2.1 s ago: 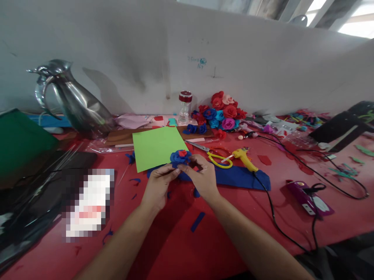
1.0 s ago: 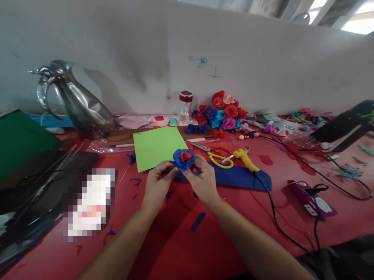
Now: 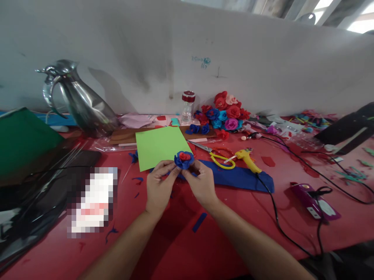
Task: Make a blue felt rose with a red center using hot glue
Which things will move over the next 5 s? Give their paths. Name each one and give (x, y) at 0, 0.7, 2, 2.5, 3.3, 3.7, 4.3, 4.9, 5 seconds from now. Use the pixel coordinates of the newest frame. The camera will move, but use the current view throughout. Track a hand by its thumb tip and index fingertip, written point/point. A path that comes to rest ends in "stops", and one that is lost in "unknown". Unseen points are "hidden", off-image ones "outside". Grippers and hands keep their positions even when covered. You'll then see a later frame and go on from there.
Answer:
blue felt rose with red center: (184, 159) (182, 162) (182, 161) (183, 165) (184, 166) (177, 160) (169, 156) (174, 153) (174, 152)
left hand: (181, 167)/(182, 166) (181, 168)/(174, 163) (176, 167)/(180, 169) (175, 169)/(181, 171) (178, 171)/(184, 171) (181, 166)/(180, 164) (176, 161)/(172, 165) stops
right hand: (181, 169)/(180, 168) (178, 172)/(177, 172) (180, 171)/(178, 176) (187, 173)/(183, 182) (188, 173)/(183, 182) (180, 171)/(176, 175) (176, 173)/(175, 171) (178, 172)/(177, 173) (178, 172)/(177, 172)

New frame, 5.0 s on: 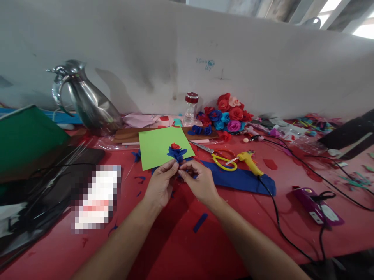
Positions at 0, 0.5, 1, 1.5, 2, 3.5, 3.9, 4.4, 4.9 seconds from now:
blue felt rose with red center: (176, 152) (181, 155) (184, 168) (186, 171) (191, 169) (187, 172) (187, 175) (186, 173) (185, 172)
left hand: (182, 164)/(176, 163) (184, 166)/(179, 165) (187, 170)/(184, 169) (187, 172)/(185, 171) (191, 176)/(191, 171) (185, 177)/(185, 170) (186, 179)/(187, 174) (184, 179)/(185, 171) (183, 180)/(184, 172)
right hand: (180, 172)/(180, 172) (182, 171)/(181, 171) (185, 173)/(184, 172) (193, 169)/(190, 166) (196, 155)/(192, 164) (190, 163)/(191, 170) (193, 159)/(195, 169) (192, 163)/(194, 171) (196, 158)/(192, 167)

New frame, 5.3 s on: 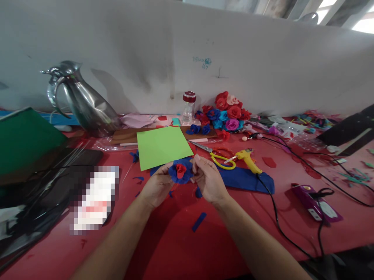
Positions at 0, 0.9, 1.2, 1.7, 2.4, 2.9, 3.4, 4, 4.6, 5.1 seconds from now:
blue felt rose with red center: (181, 171) (179, 156) (177, 155) (177, 154) (176, 154) (172, 152) (169, 151) (175, 154) (177, 153) (174, 153)
yellow hot glue gun: (248, 160) (248, 160) (248, 160) (248, 160) (247, 158) (260, 149) (208, 164) (198, 169) stops
left hand: (182, 178)/(183, 171) (181, 165)/(176, 166) (179, 164)/(174, 164) (181, 166)/(175, 166) (177, 166)/(171, 164) (175, 164)/(169, 164) (171, 164)/(167, 163) (176, 166)/(172, 165) (177, 167)/(172, 167) (175, 166)/(170, 166)
right hand: (196, 155)/(196, 172) (181, 167)/(181, 165) (181, 167)/(180, 163) (180, 165)/(181, 164) (245, 162)/(246, 157) (253, 156)/(256, 154) (195, 170)/(200, 173) (190, 175)/(190, 175) stops

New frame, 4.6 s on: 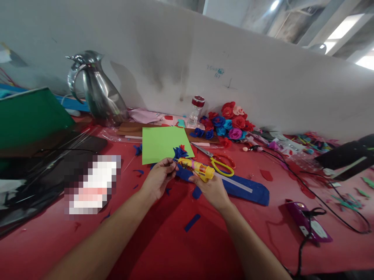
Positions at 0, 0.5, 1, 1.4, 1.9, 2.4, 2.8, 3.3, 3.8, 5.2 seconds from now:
blue felt rose with red center: (180, 152) (177, 151) (177, 151) (175, 149) (178, 148) (188, 154) (186, 153) (190, 157) stops
yellow hot glue gun: (200, 169) (202, 168) (202, 167) (208, 165) (254, 172) (256, 176) stops
left hand: (179, 166)/(174, 164) (176, 164)/(172, 163) (177, 164)/(172, 163) (176, 162)/(169, 162) (178, 163)/(171, 163) (186, 168)/(181, 168) (186, 167)/(180, 167) (189, 170)/(184, 169) (193, 170)/(186, 172) (193, 168)/(188, 170)
right hand: (189, 175)/(189, 173) (192, 174)/(191, 173) (192, 174)/(192, 173) (197, 169)/(197, 170) (256, 174)/(258, 171) (186, 160)/(183, 166) (193, 164)/(191, 162) (191, 165)/(191, 166) stops

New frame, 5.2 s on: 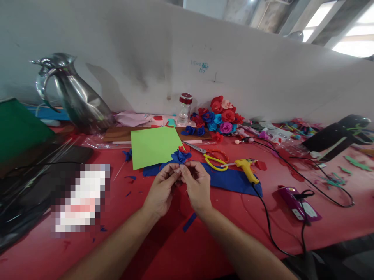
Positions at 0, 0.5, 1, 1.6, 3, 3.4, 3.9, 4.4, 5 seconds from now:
blue felt rose with red center: (181, 156) (180, 155) (179, 156) (180, 157) (178, 158) (179, 157) (174, 164) (178, 172) (177, 165)
left hand: (185, 168)/(180, 171) (185, 171)/(179, 173) (179, 177)/(177, 174) (181, 169)/(175, 165) (180, 168)/(175, 165) (182, 170)/(179, 167) (184, 174)/(180, 169) (185, 176)/(177, 176) (164, 157)/(160, 163)
right hand: (181, 166)/(184, 168) (181, 164)/(183, 167) (179, 167)/(180, 175) (178, 167)/(179, 169) (177, 169)/(178, 171) (179, 168)/(179, 170) (178, 175)/(176, 178) (185, 174)/(178, 177) (184, 169)/(180, 173)

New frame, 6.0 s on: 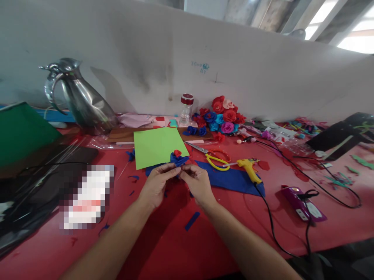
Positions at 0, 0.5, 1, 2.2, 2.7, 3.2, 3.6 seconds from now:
blue felt rose with red center: (178, 158) (175, 157) (179, 166) (179, 166) (180, 167) (183, 168) (183, 166)
left hand: (183, 170)/(177, 167) (181, 170)/(173, 169) (182, 170)/(180, 171) (177, 171)/(178, 174) (177, 171)/(180, 177) (177, 170)/(181, 177) (176, 169)/(179, 174)
right hand: (178, 172)/(178, 172) (175, 173)/(171, 174) (176, 174)/(175, 179) (187, 164)/(185, 165) (189, 165)/(188, 170) (190, 165)/(190, 170) (191, 162)/(190, 163)

